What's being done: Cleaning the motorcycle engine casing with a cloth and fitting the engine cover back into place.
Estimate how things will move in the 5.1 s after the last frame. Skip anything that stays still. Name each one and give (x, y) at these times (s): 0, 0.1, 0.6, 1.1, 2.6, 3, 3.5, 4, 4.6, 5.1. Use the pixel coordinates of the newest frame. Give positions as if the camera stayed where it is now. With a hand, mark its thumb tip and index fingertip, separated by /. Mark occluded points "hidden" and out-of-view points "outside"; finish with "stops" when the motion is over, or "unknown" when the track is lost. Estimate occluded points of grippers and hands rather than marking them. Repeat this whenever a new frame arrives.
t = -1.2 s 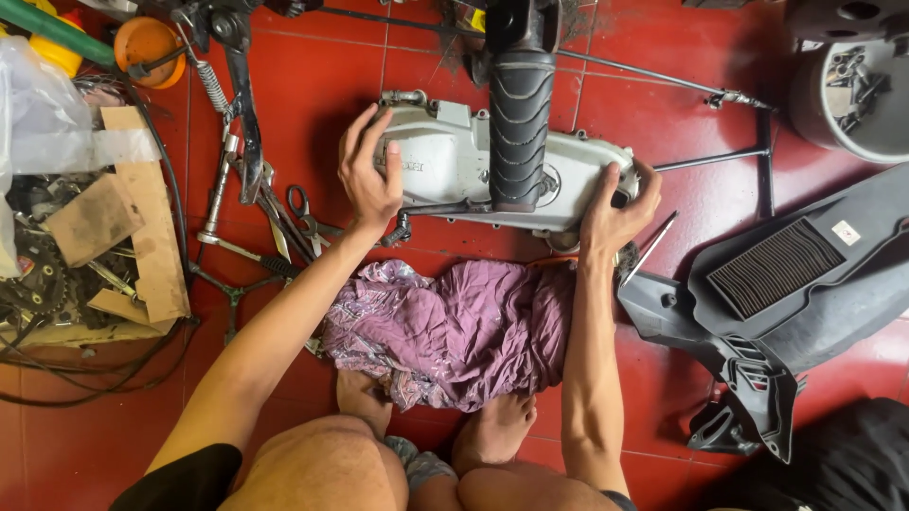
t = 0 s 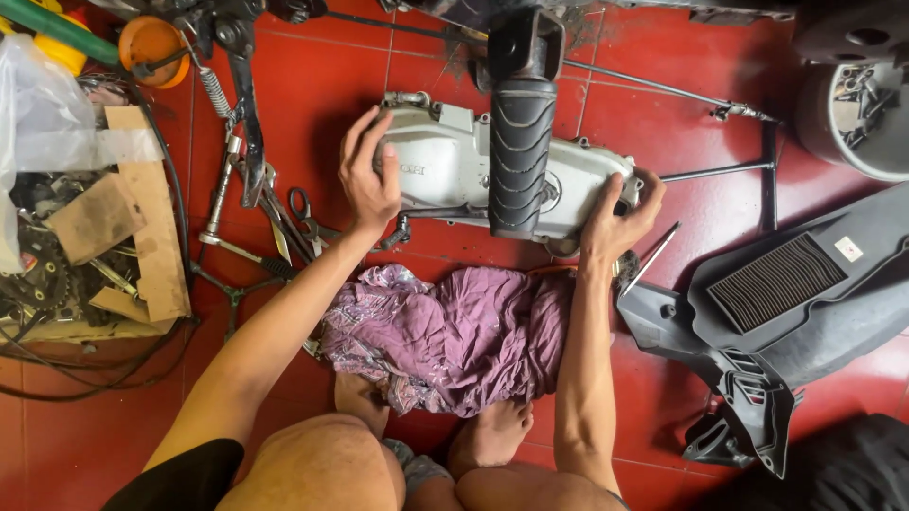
silver engine cover: (503, 176) (503, 177) (503, 179) (505, 183) (495, 182) (499, 179) (511, 182) (504, 245) (488, 257) (481, 242)
left hand: (388, 149)/(391, 117) (390, 152)/(393, 119) (381, 153)/(388, 122) (391, 159)/(392, 124) (414, 229)/(353, 130) (414, 227)/(358, 127) (412, 229)/(353, 115) (389, 284)/(348, 163) (360, 268)/(346, 230) (355, 226)/(341, 243)
right hand: (615, 176)/(636, 171) (616, 176)/(635, 171) (615, 173)/(639, 168) (631, 188)/(664, 175) (634, 230)/(643, 192) (627, 195)/(640, 170) (666, 215)/(669, 178) (696, 289)/(662, 239) (657, 273)/(630, 254) (653, 241)/(614, 256)

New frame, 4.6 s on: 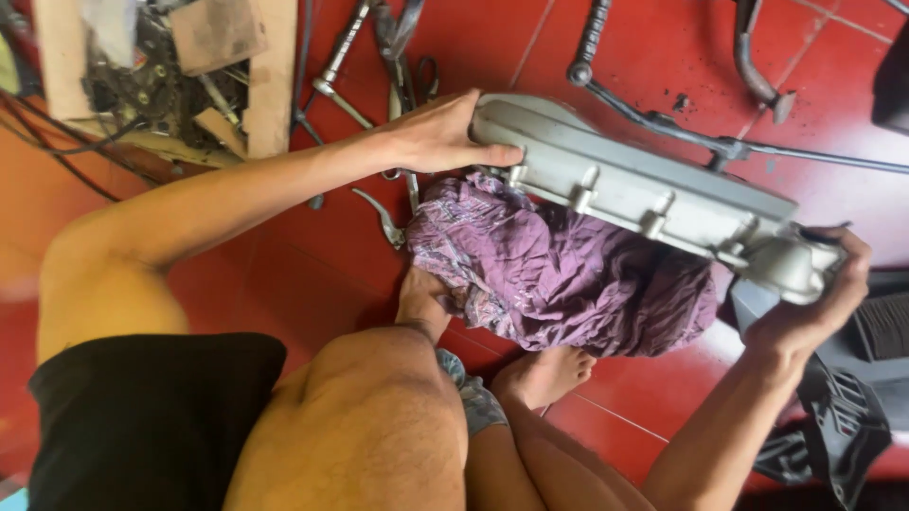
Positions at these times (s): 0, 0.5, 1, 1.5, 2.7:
silver engine cover: (650, 192) (629, 176) (637, 150) (667, 115) (662, 110)
left hand: (517, 160)/(488, 118) (504, 116)/(466, 135) (535, 47)/(470, 103) (548, 2)/(500, 55) (514, 74)/(507, 38)
right hand: (855, 265)/(815, 236) (846, 230)/(767, 236) (848, 206)/(800, 189) (849, 196)/(813, 193) (641, 286)/(664, 269)

